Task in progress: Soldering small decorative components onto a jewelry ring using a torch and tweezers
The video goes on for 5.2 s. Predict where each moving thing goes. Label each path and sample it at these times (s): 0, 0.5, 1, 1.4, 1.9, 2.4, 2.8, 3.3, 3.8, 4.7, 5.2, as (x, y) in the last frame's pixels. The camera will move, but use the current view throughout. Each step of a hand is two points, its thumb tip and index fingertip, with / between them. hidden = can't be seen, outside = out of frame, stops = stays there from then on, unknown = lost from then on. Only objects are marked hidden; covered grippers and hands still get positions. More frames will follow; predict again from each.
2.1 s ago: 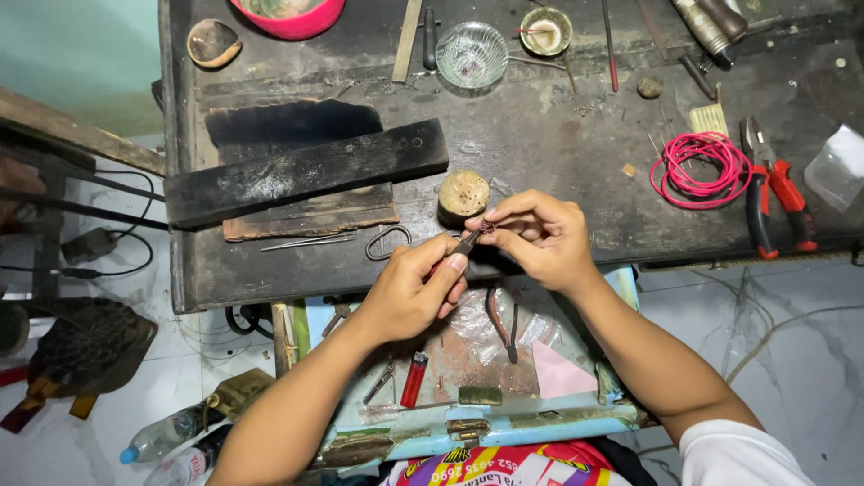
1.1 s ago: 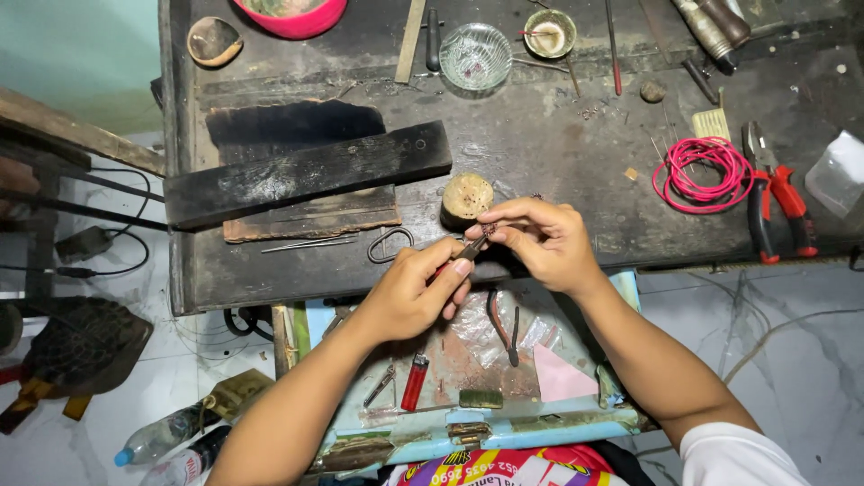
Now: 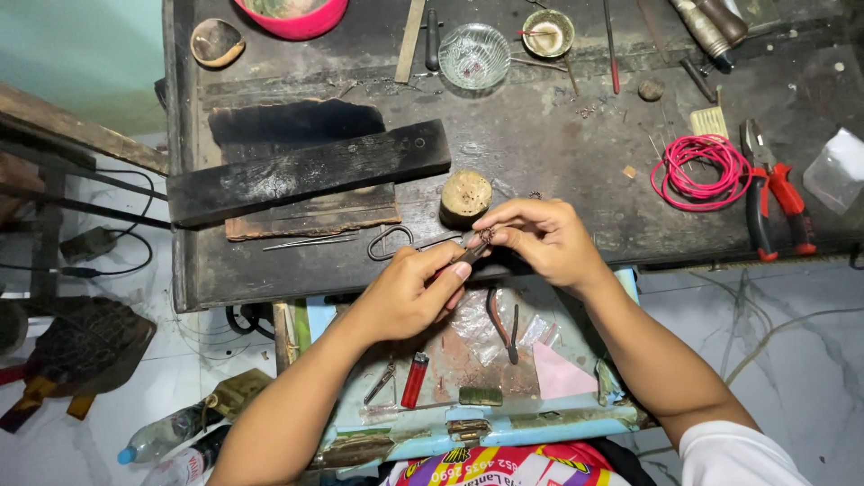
small red-handled pliers: (466, 255) (465, 256) (465, 254) (468, 262) (471, 263) (472, 294) (413, 244) (407, 233) (406, 227) hidden hidden
small copper filigree jewelry piece: (486, 235) (489, 236) (492, 235) (494, 235) (502, 227) (507, 223) (509, 218) (511, 213) (528, 193) (558, 158) (538, 166)
dark metal shears with loop handles: (424, 246) (424, 246) (424, 246) (424, 246) (424, 246) (424, 246) (424, 246) (424, 246) (424, 246) (466, 268) (442, 242)
left hand: (462, 267)/(462, 290) (462, 267)/(465, 279) (464, 263)/(470, 286) (468, 271)/(470, 288) (473, 274)/(476, 293) (479, 302)/(482, 310) (408, 234)/(427, 244) (400, 220)/(420, 227) (400, 217)/(419, 224) (435, 271)/(441, 272) (428, 258)/(425, 248)
right hand: (485, 233)/(476, 227) (479, 238)/(477, 226) (489, 240)/(496, 229) (489, 238)/(485, 229) (503, 233)/(497, 219) (512, 227)/(500, 219) (472, 334)/(465, 330) (513, 225)/(511, 206) (493, 286)/(484, 273) (555, 165)/(565, 147) (538, 173)/(539, 155)

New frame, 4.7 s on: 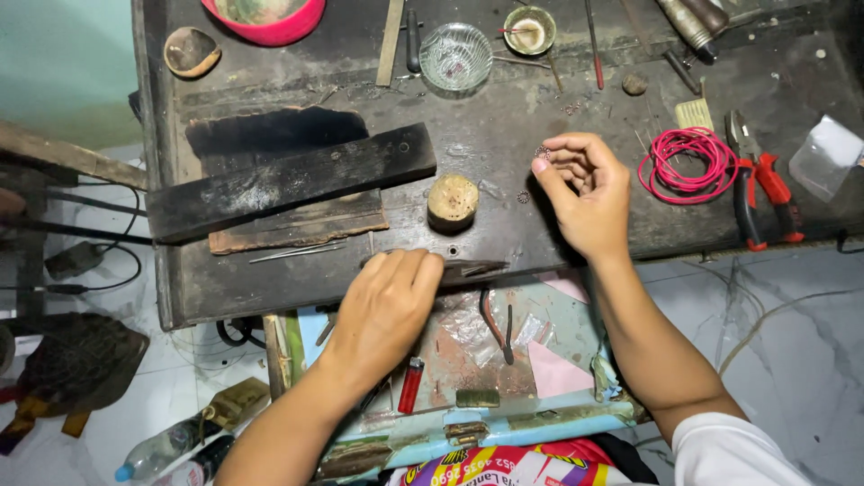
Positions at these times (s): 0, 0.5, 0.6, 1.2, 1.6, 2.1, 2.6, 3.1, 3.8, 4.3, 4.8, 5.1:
small copper filigree jewelry piece: (543, 154) (523, 163) (514, 169) (529, 189) (523, 188) (508, 151) (508, 173) (510, 172) (509, 173) (524, 181) stops
dark metal shears with loop handles: (454, 270) (429, 244) (419, 240) (419, 240) (423, 257) (443, 238) (471, 243) (454, 242) (455, 243) (466, 243) stops
left hand: (424, 274)/(429, 274) (416, 261)/(412, 251) (442, 283)/(436, 275) (385, 276)/(390, 269) (382, 286)/(378, 271) (457, 287)/(459, 285) (469, 303)/(463, 296) (439, 289)/(432, 281) (437, 290)/(429, 284) (443, 293)/(448, 282) (453, 301)/(457, 292) (449, 297)/(453, 288)
right hand: (539, 162)/(549, 143) (523, 170)/(523, 152) (517, 176)/(515, 160) (532, 202)/(530, 187) (525, 199)/(526, 179) (497, 174)/(519, 138) (508, 191)/(515, 166) (512, 183)/(521, 159) (509, 186)/(522, 166) (526, 187)/(536, 174) stops

